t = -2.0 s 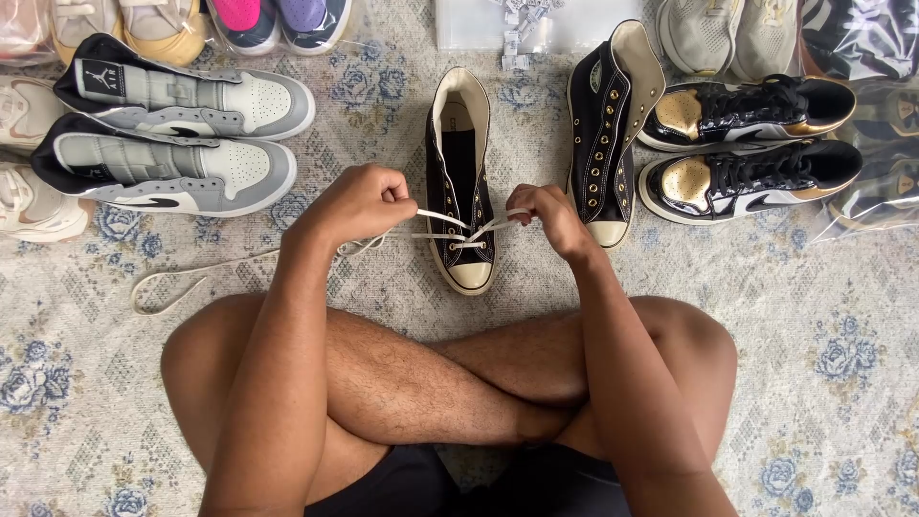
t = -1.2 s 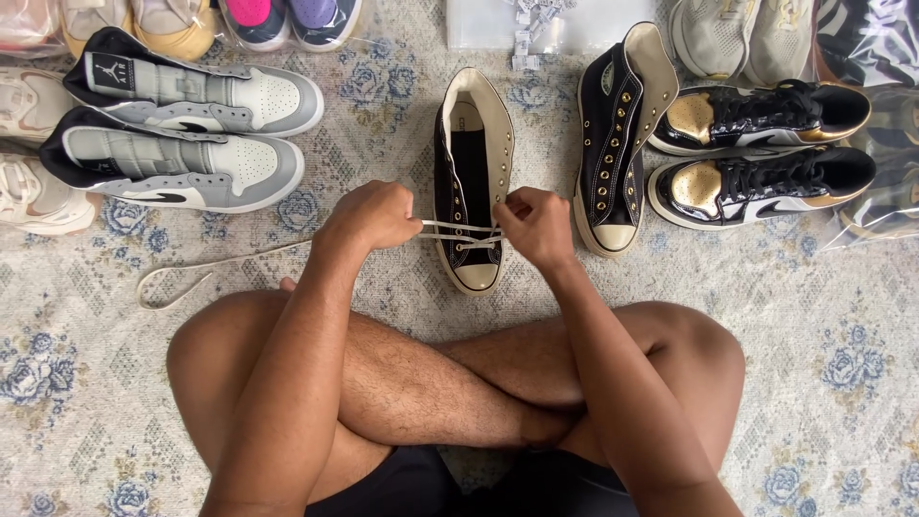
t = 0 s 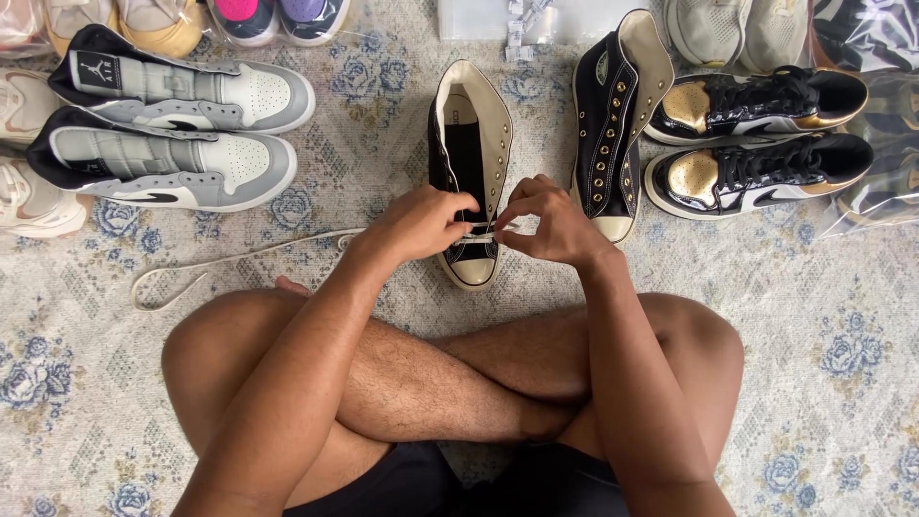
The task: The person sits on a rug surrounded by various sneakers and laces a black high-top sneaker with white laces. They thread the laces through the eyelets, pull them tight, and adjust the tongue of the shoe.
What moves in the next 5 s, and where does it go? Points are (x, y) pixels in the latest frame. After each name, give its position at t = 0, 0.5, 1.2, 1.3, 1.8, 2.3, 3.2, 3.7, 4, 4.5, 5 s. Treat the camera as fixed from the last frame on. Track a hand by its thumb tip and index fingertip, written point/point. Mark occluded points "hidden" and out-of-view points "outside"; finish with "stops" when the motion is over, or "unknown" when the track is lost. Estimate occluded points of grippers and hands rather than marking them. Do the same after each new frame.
white shoelace: (477, 234) (482, 236) (477, 231) (474, 231) (464, 231) (447, 232) (432, 231) (453, 227) (445, 231) (508, 216) (528, 221)
left hand: (458, 225)/(469, 214) (465, 230)/(463, 235) (450, 232)/(435, 238) (447, 235)/(429, 240) (417, 235)/(392, 238) (379, 245)/(362, 243) (348, 235)/(337, 239) (427, 202)/(431, 207) (530, 286)/(544, 273) (454, 229)/(451, 233) (449, 235)/(451, 222)
right hand: (503, 238)/(499, 229) (504, 240)/(500, 237) (508, 220)/(517, 215) (508, 218)/(517, 215) (505, 224)/(504, 221) (491, 210)/(499, 219) (470, 216)/(491, 227) (489, 193)/(488, 242) (509, 206)/(493, 225) (703, 147)/(681, 167) (820, 156)/(800, 189)

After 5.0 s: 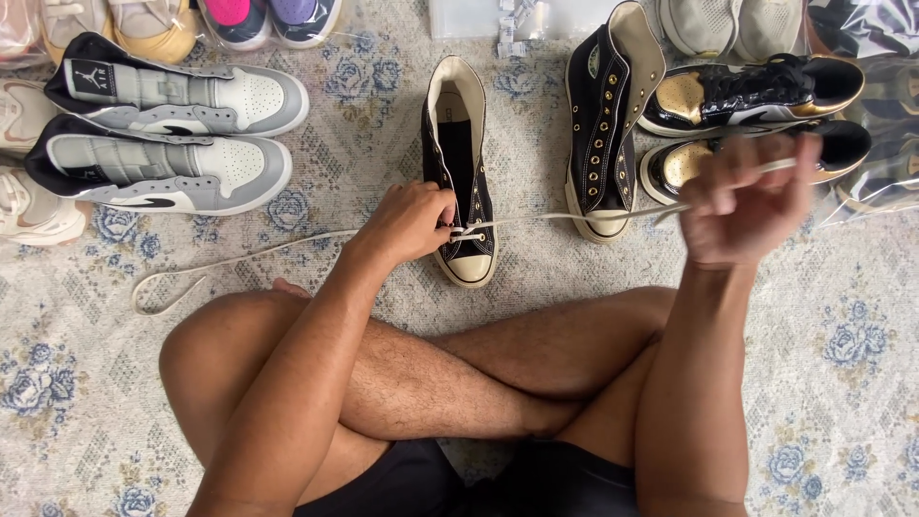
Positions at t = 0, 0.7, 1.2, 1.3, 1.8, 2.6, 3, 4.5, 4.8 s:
white shoelace: (517, 218) (470, 232) (468, 233) (469, 233) (468, 232) (467, 231) (469, 231) (454, 310) (458, 303)
left hand: (443, 234)/(445, 222) (449, 232)/(449, 229) (443, 227)/(444, 220) (444, 227)/(446, 220) (445, 226)/(442, 224) (444, 222)/(442, 222) (439, 234)/(441, 234) (438, 215)/(420, 229) (424, 200)/(416, 205)
right hand: (808, 144)/(788, 179) (482, 240)/(490, 233) (487, 238)/(493, 236) (489, 241)/(494, 238) (489, 240)/(495, 238) (489, 241)/(496, 240) (497, 229)/(504, 239) outside/(862, 251) (824, 177)/(778, 242)

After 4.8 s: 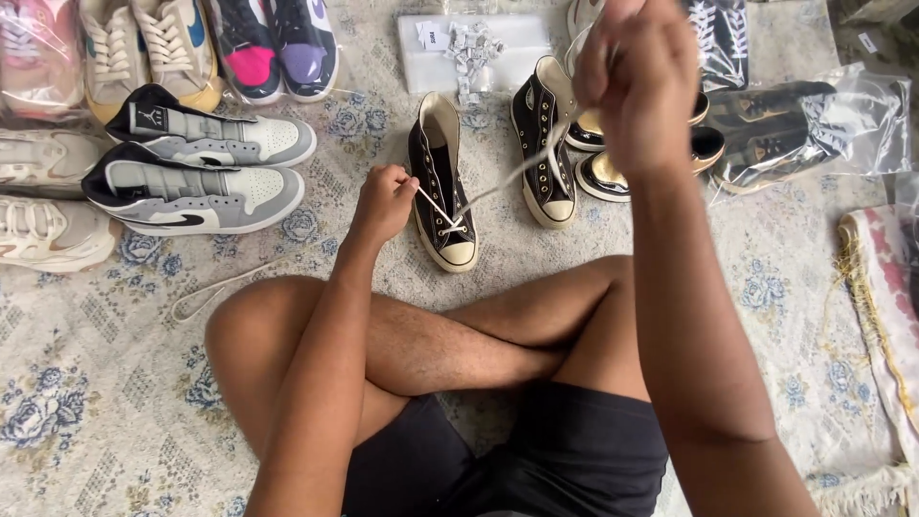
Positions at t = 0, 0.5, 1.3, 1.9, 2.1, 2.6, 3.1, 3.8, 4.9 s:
white shoelace: (455, 221) (443, 205) (447, 211) (447, 211) (448, 207) (449, 202) (457, 207) (447, 202) (426, 199)
left hand: (414, 183)/(408, 190) (418, 162)/(419, 168) (413, 164)/(415, 170) (416, 163)/(417, 170) (423, 167)/(427, 174) (436, 184)/(435, 196) (436, 192)/(431, 207) (378, 135)/(389, 135) (274, 109)/(279, 117)
right hand: (617, 29)/(605, 53) (480, 207)/(485, 193) (469, 217)/(478, 220) (470, 224)/(477, 225) (467, 217)/(467, 202) (452, 232)/(453, 220) (485, 222)/(481, 225) (496, 254)/(493, 247) (513, 260)/(523, 253)

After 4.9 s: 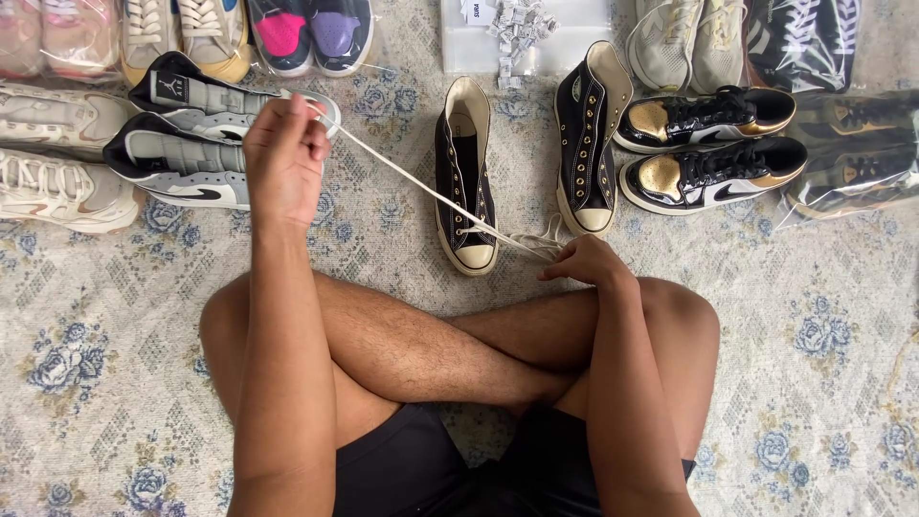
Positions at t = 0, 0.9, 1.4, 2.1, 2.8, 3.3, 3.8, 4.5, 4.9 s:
white shoelace: (457, 210) (465, 225) (489, 242) (460, 212) (464, 222) (458, 234) (460, 243) stops
left hand: (298, 106)/(303, 115) (469, 202)/(471, 200) (475, 208)/(480, 177) (410, 140)/(412, 132) (434, 195)/(435, 177) (423, 221)/(430, 214) (448, 215)/(446, 209) (442, 224)/(446, 219) (464, 212)/(446, 215)
right hand: (544, 279)/(557, 272) (478, 212)/(476, 204) (490, 201)/(490, 212) (505, 254)/(499, 265) (485, 216)/(472, 201) (468, 220)/(459, 215) (475, 229)/(463, 219) (468, 228)/(466, 225) (469, 228)/(470, 226)

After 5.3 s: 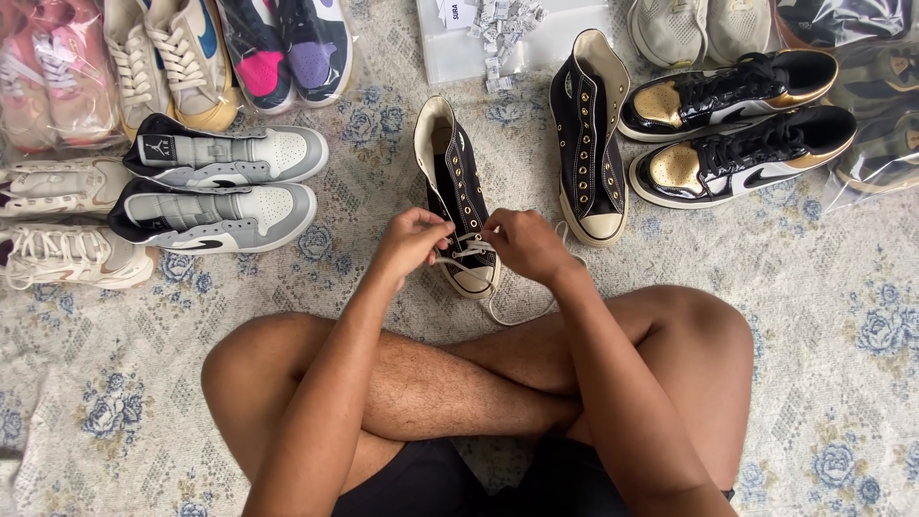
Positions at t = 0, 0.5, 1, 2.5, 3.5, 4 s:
white shoelace: (468, 251) (453, 241) (445, 243) (466, 245) (454, 249) (417, 231)
left hand: (448, 228)/(440, 227) (323, 178)/(339, 172) (332, 212)/(313, 199) (438, 249)/(433, 249) (440, 252)/(438, 255) (359, 186)/(360, 192)
right hand: (486, 238)/(486, 236) (527, 221)/(528, 220) (527, 222)/(529, 223) (487, 232)/(488, 226) (464, 241)/(464, 234) (464, 242)/(469, 237)

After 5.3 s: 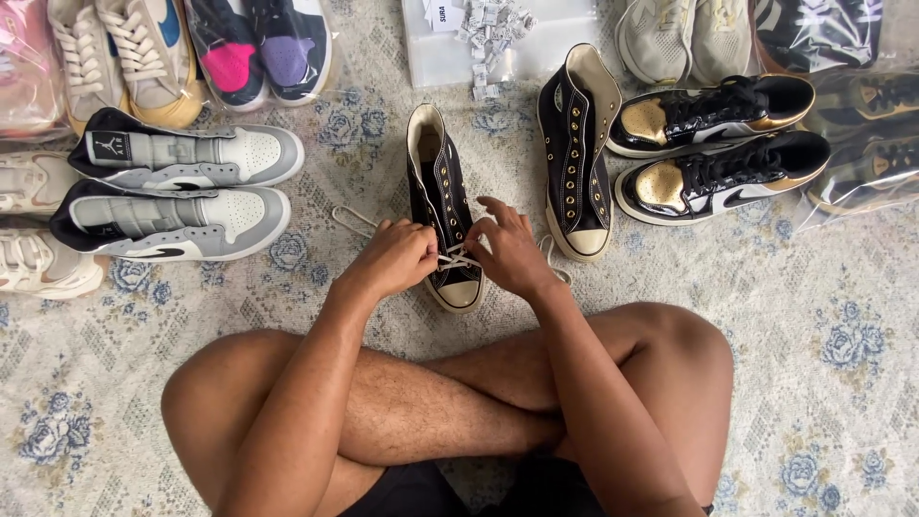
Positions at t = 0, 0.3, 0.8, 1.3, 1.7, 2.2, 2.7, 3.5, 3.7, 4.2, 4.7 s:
right hand: (467, 244)/(473, 245) (488, 230)/(496, 230) (467, 239)/(474, 241) (464, 244)/(471, 243) (460, 246)/(467, 232) (465, 245)/(472, 239) (460, 242)/(466, 246) (490, 216)/(495, 217) (463, 240)/(470, 237) stops

